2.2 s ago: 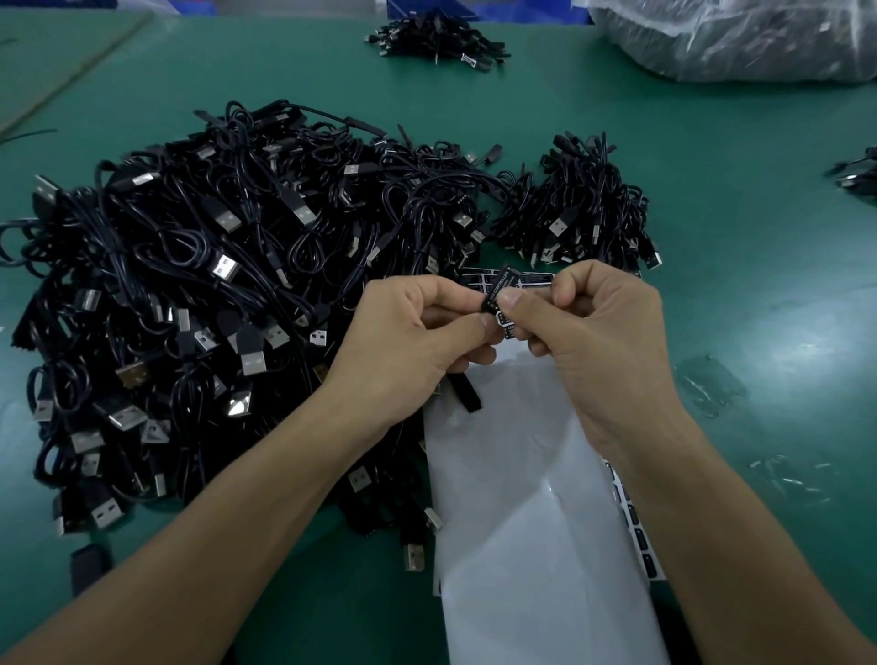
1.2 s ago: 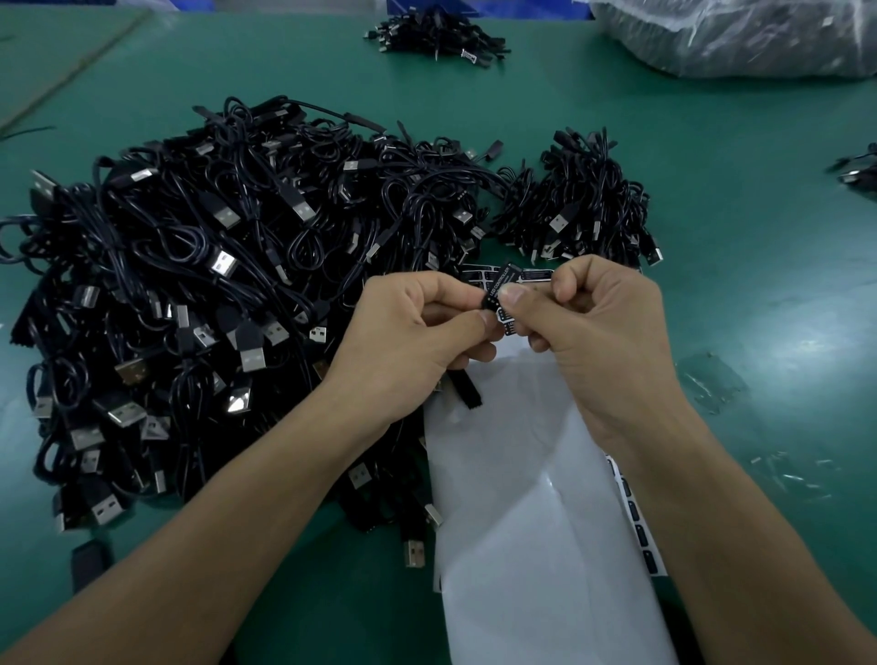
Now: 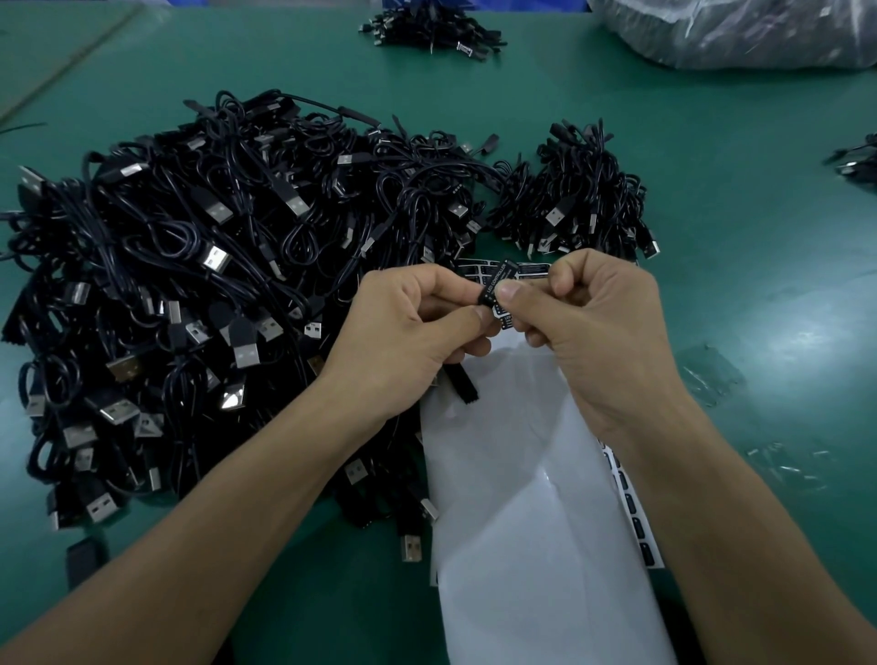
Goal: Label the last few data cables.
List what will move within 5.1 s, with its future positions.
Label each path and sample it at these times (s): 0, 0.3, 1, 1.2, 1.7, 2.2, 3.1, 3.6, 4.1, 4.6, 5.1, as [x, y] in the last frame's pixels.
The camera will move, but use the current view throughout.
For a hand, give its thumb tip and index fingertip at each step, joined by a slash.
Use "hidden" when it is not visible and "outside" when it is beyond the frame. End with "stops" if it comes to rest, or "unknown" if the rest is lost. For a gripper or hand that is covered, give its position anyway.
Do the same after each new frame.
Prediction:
black USB data cable: [488, 295] [488, 295] [488, 295] [490, 296] [492, 297] [492, 298] [497, 291] [499, 301] [483, 283] [415, 326] [547, 293]
small black label sticker: [500, 276] [500, 276] [502, 274] [505, 275] [507, 274] [507, 276] [512, 269] [501, 272] [490, 275] [367, 171] hidden
left hand: [489, 314]/[491, 304] [487, 313]/[487, 304] [490, 312]/[493, 305] [493, 311]/[493, 303] [496, 314]/[495, 306] [499, 313]/[499, 305] [495, 285]/[484, 306] [492, 304]/[500, 314] [479, 288]/[479, 305] [385, 186]/[386, 197] [390, 211]/[406, 231]
right hand: [497, 284]/[560, 291] [496, 289]/[561, 291] [498, 283]/[565, 289] [499, 283]/[566, 288] [504, 285]/[573, 297] [498, 283]/[552, 304] [503, 278]/[509, 279] [501, 265]/[506, 290] [531, 236]/[498, 275] [409, 371]/[410, 374] [535, 253]/[517, 263]

